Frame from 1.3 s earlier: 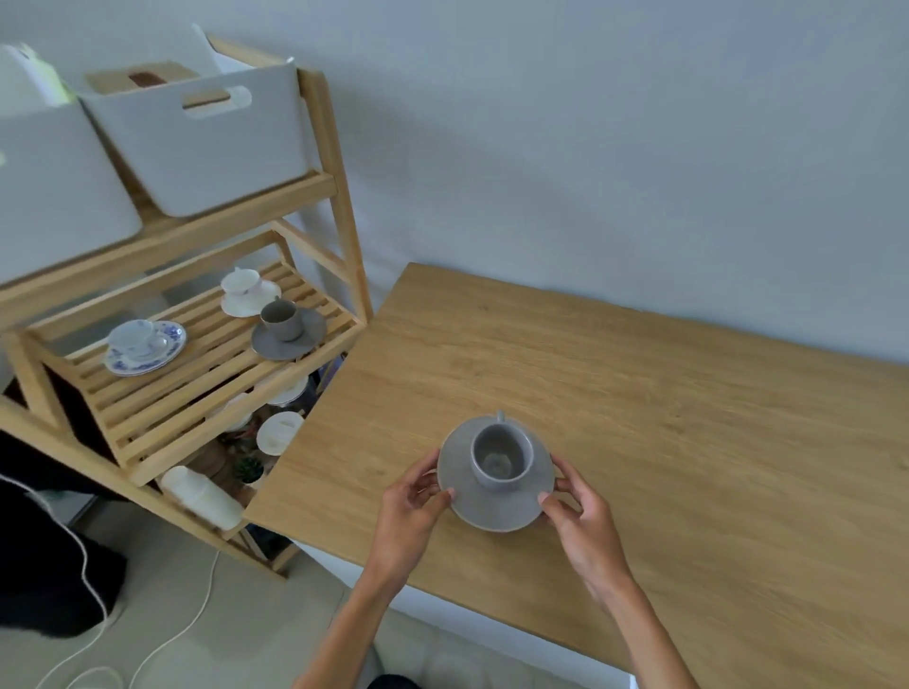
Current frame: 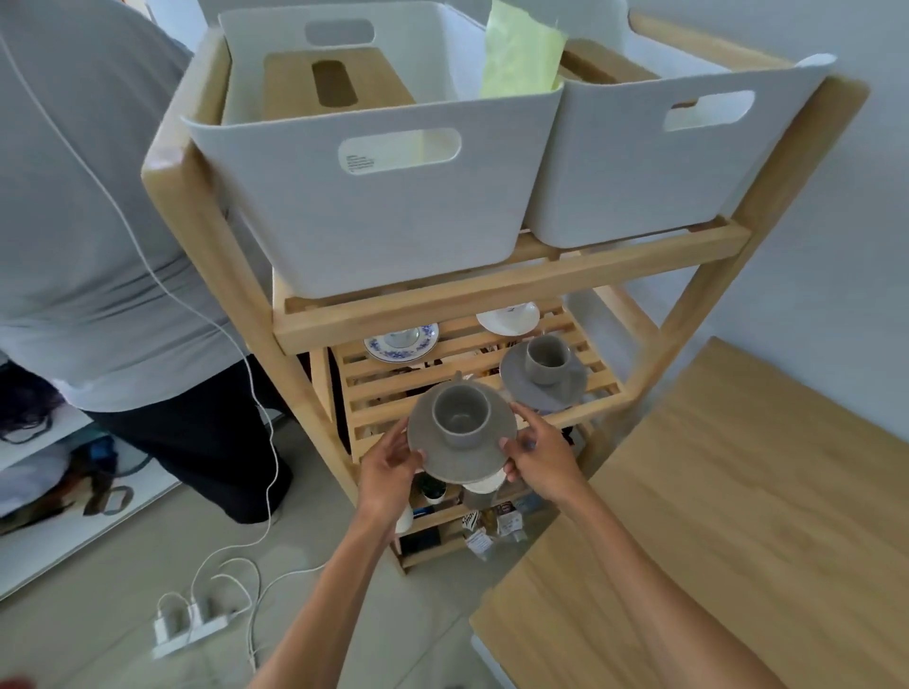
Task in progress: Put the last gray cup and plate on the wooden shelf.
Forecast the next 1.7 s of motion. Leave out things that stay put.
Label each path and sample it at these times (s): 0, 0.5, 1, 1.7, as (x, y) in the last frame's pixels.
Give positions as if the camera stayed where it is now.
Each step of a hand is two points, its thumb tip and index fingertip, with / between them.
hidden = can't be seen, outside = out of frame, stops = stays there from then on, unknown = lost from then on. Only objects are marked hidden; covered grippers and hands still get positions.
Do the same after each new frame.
gray cup and saucer: (462, 428) (442, 411) (436, 408) (433, 403)
left hand: (428, 451)/(411, 414) (412, 435)/(403, 403) (427, 435)/(411, 415) (435, 443)/(405, 410)
right hand: (503, 439)/(510, 401) (478, 417)/(477, 384) (459, 420)/(468, 388) (454, 434)/(469, 390)

